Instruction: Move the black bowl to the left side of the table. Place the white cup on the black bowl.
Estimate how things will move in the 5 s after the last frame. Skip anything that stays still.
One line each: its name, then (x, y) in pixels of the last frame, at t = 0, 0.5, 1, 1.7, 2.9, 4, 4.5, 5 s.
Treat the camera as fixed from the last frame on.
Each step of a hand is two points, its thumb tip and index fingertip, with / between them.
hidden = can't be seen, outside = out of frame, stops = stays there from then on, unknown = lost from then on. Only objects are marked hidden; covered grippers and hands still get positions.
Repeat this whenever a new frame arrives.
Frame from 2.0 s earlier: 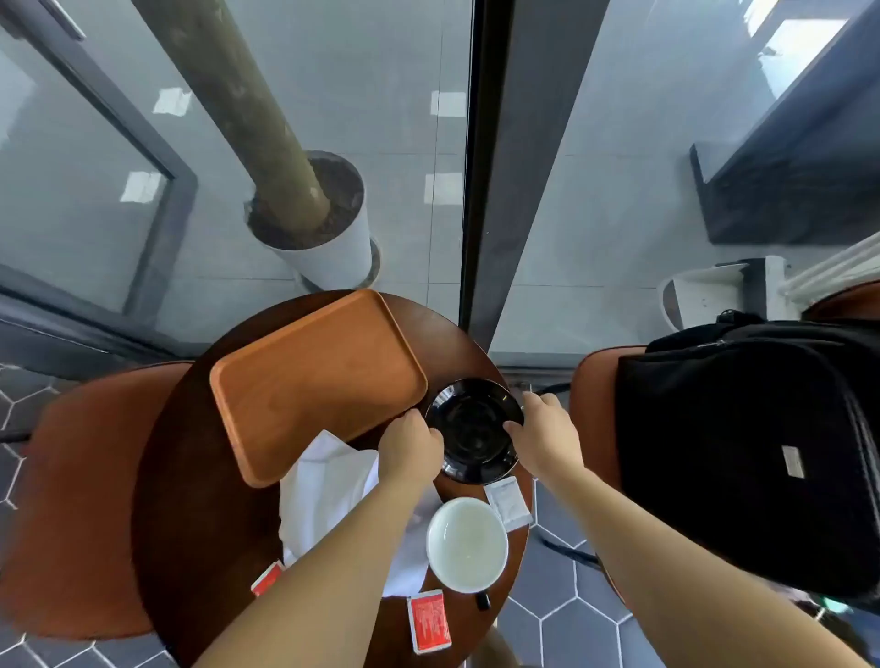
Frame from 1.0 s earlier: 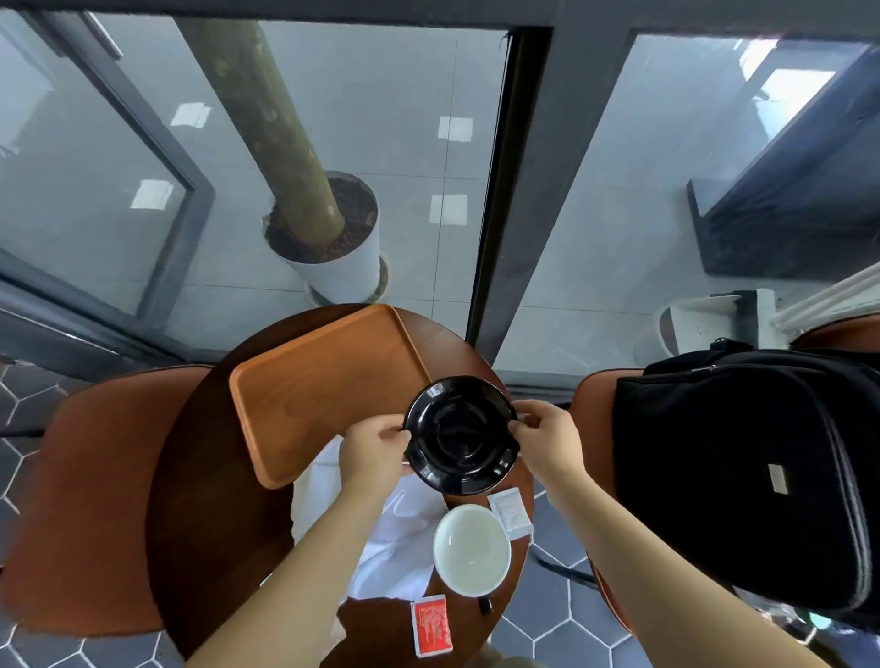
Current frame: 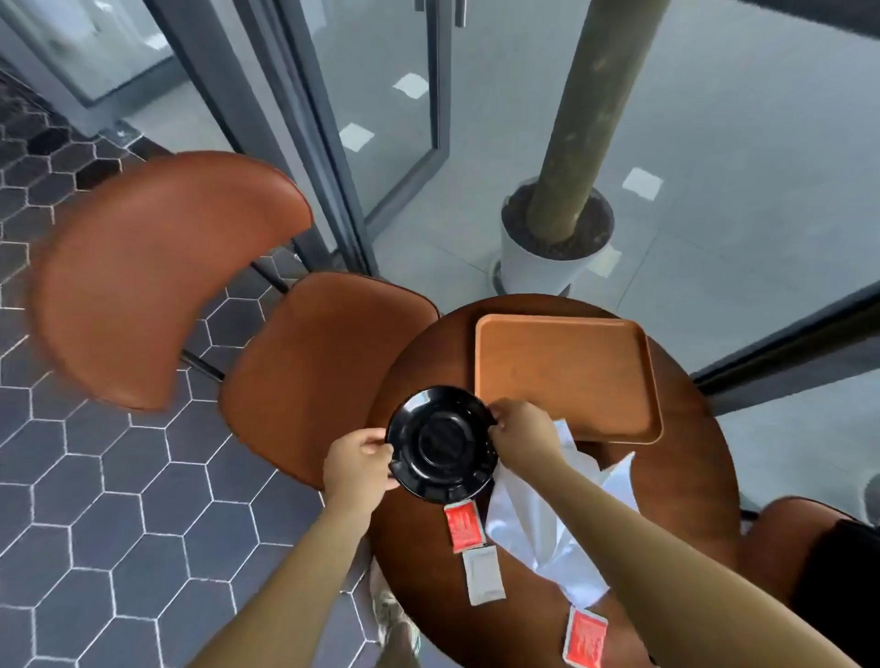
shallow black bowl: (443, 443) (424, 413) (421, 405) (420, 400) (420, 386) stops
left hand: (385, 451)/(390, 435) (377, 430)/(375, 415) (390, 464)/(384, 439) (416, 484)/(394, 459) (424, 487)/(397, 448) (538, 574)/(538, 541) (460, 519)/(444, 479) (438, 501)/(425, 464)
right hand: (503, 431)/(485, 423) (467, 392)/(461, 391) (441, 428)/(446, 388) (411, 441)/(434, 374) (413, 420)/(443, 364) (717, 601)/(720, 610) (651, 645)/(667, 667) (659, 642)/(667, 656)

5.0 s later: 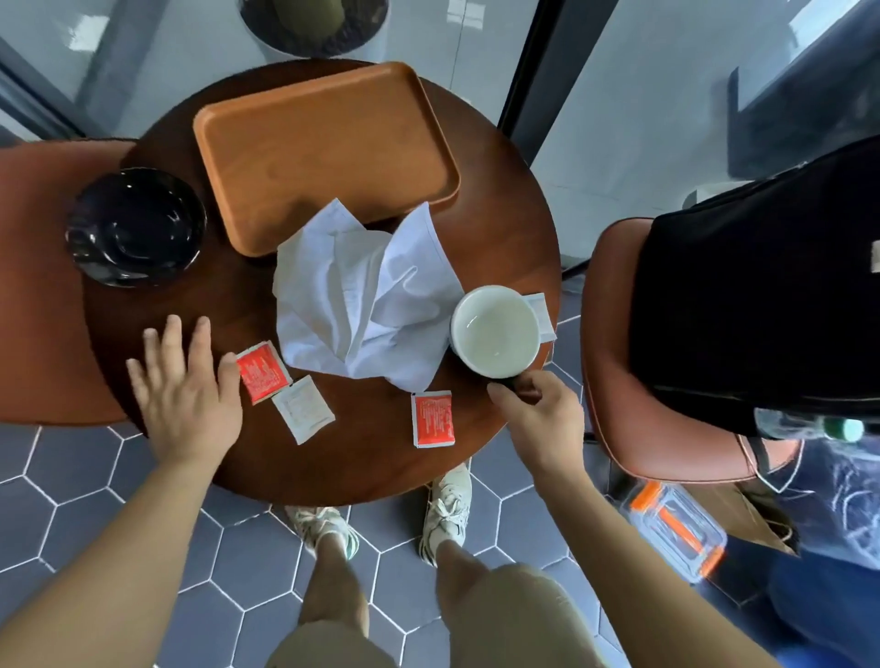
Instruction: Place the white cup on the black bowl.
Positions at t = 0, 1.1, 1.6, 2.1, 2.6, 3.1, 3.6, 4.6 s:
white cup with black handle: (495, 332) (136, 185) (107, 197) (109, 206) (110, 213) stops
left hand: (227, 361)/(197, 328) (211, 347)/(174, 310) (212, 348)/(175, 310) (213, 346)/(176, 310) (210, 347)/(174, 312) (213, 349)/(179, 324) (211, 350)/(178, 324) (189, 345)/(179, 327)
right hand: (495, 385)/(505, 393) (182, 232)/(218, 250) (150, 235)/(172, 244) (138, 250)/(167, 255) (137, 261)/(159, 257) (122, 264)/(145, 273) (119, 265)/(139, 272) (268, 232)/(262, 226)

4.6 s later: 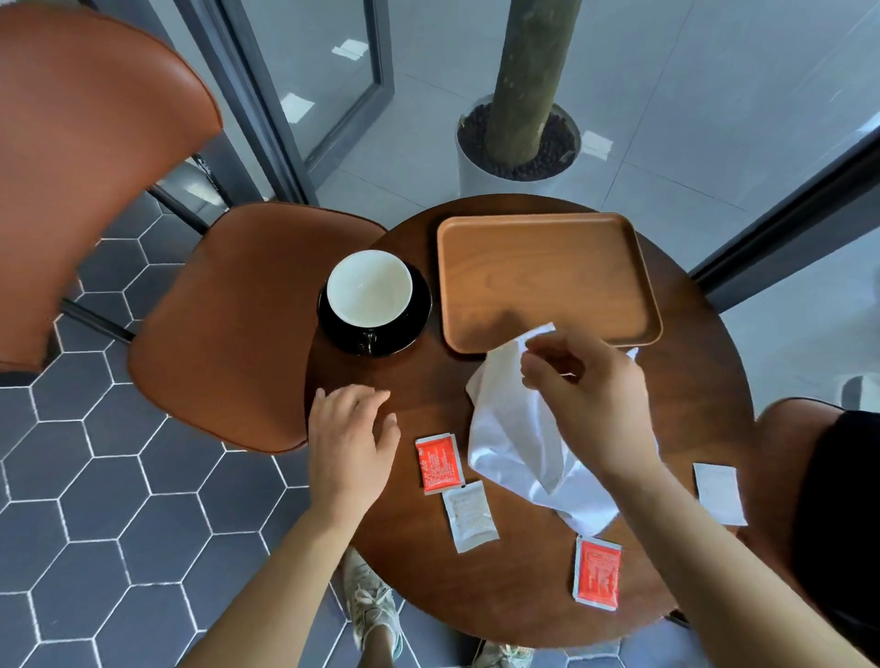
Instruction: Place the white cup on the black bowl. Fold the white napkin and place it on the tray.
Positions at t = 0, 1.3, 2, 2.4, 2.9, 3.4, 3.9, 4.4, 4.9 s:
white cloth napkin: (543, 431) (564, 422) (575, 414) (773, 164) (599, 380) (575, 399) (552, 395) (562, 410) (574, 424)
left hand: (386, 417)/(381, 398) (438, 416)/(427, 395) (461, 353)/(466, 360) (502, 76)/(504, 64) (436, 430)/(441, 426) (505, 451)/(493, 410) (488, 458)/(484, 441) (434, 511)/(473, 496) (454, 550)/(519, 533)
right hand: (532, 358)/(527, 351) (788, 416)/(789, 379) (806, 380)/(814, 342) outside (799, 495)/(825, 458) (767, 557)/(761, 537) (712, 458)/(703, 434) (668, 473)/(667, 436) (658, 456)/(650, 426)

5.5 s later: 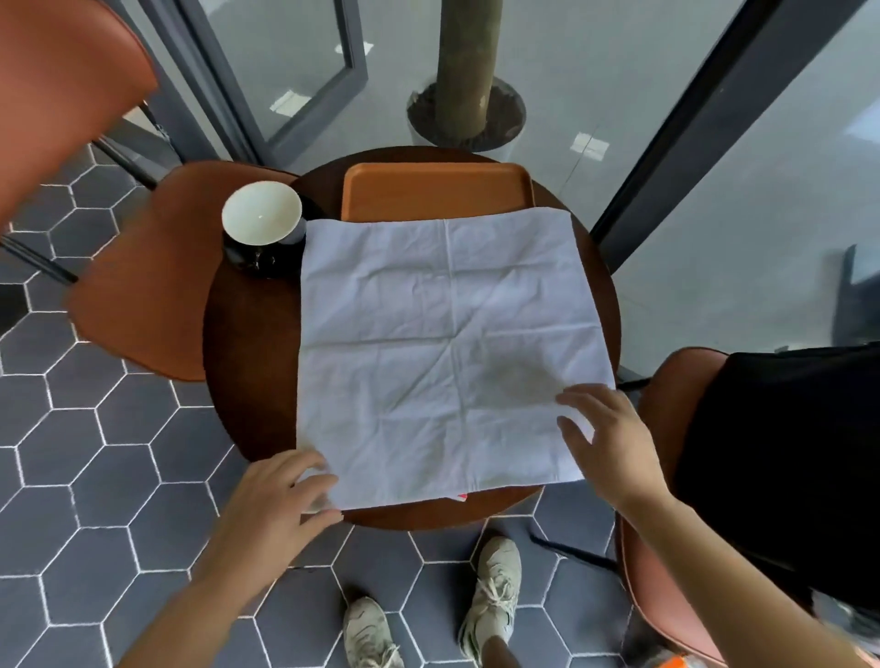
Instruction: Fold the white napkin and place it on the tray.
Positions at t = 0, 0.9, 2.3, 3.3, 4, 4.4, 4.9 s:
white cloth napkin: (454, 347) (455, 350) (447, 347) (449, 320) stops
left hand: (334, 515)/(327, 494) (308, 487)/(313, 482) (269, 334)/(273, 328) (302, 299)/(296, 280) (347, 370)/(304, 341) (333, 371)/(293, 362) (303, 371)/(290, 371)
right hand: (571, 425)/(565, 407) (622, 464)/(612, 451) (603, 292)/(599, 292) (564, 239)/(567, 229) (472, 344)/(480, 293) (442, 359)/(445, 312) (500, 337)/(503, 296)

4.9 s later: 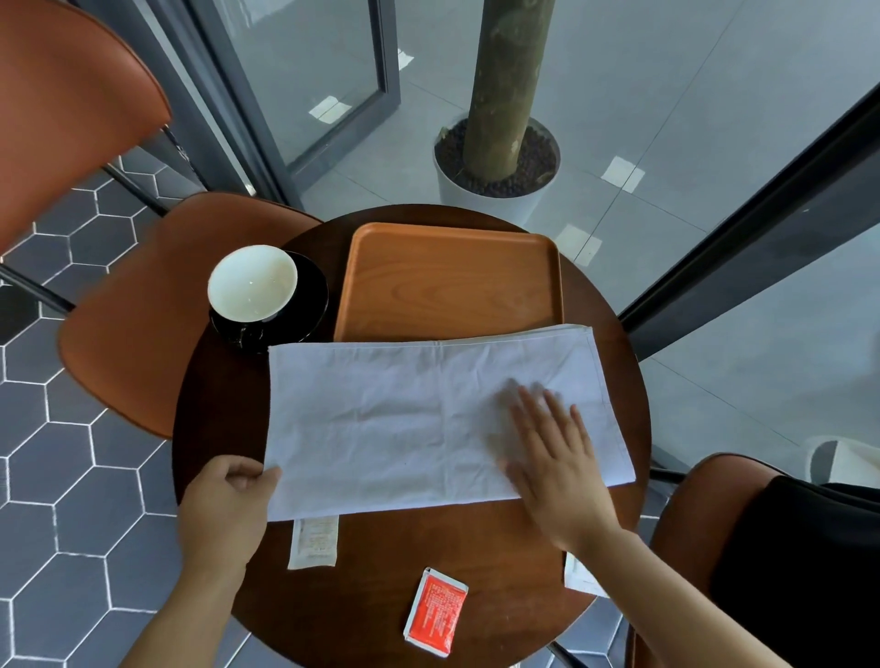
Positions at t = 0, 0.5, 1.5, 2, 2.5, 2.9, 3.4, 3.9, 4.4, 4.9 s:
white cloth napkin: (444, 421) (438, 422) (480, 415) (516, 407) (531, 410) (531, 409) (525, 414) (520, 420) (515, 421) (487, 427)
left hand: (280, 467)/(264, 468) (276, 480)/(265, 464) (474, 458)/(470, 437) (616, 457)/(621, 436) (635, 467)/(647, 451) (510, 453)/(485, 428) (453, 450)/(442, 435) (447, 471)/(423, 437) (440, 478)/(433, 456) (403, 474)/(398, 456)
right hand: (508, 452)/(516, 399) (548, 435)/(562, 391) (423, 334)/(440, 351) (557, 327)/(558, 344) (588, 347)/(592, 356) (603, 377)/(617, 365) (598, 436)/(622, 411) (590, 460)/(618, 435) (563, 522)/(582, 471) (539, 508)/(534, 486)

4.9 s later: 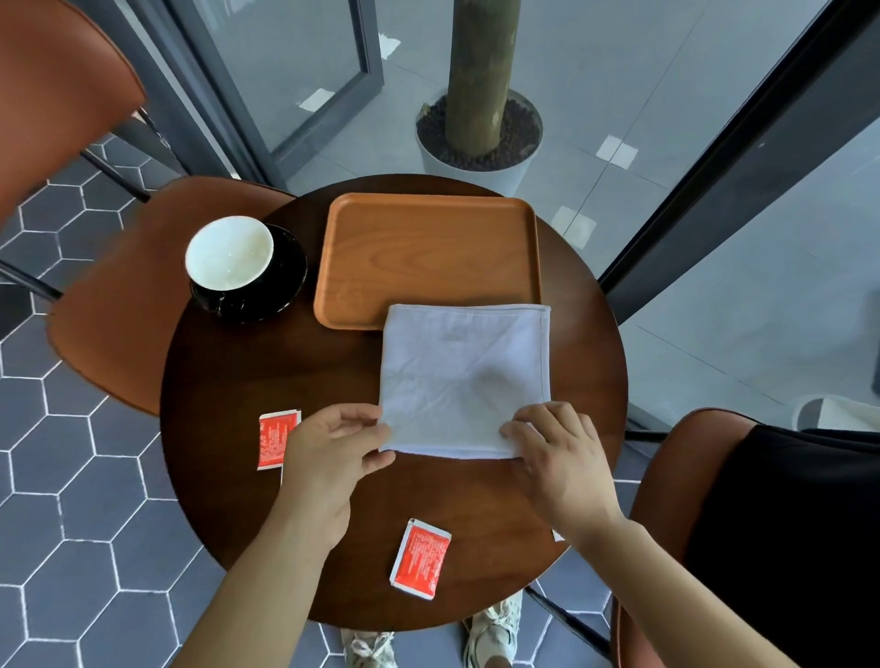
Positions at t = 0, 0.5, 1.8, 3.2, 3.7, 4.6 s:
white cloth napkin: (465, 381) (421, 411) (426, 440) (425, 406) stops
left hand: (382, 427)/(377, 410) (340, 478)/(351, 457) (393, 514)/(389, 444) (348, 391)/(338, 369) (415, 413)/(387, 362) (356, 404)/(312, 366)
right hand: (519, 457)/(512, 436) (522, 478)/(515, 463) (515, 477)/(508, 462) (498, 355)/(502, 347) (440, 415)/(451, 363) (409, 379)/(404, 344)

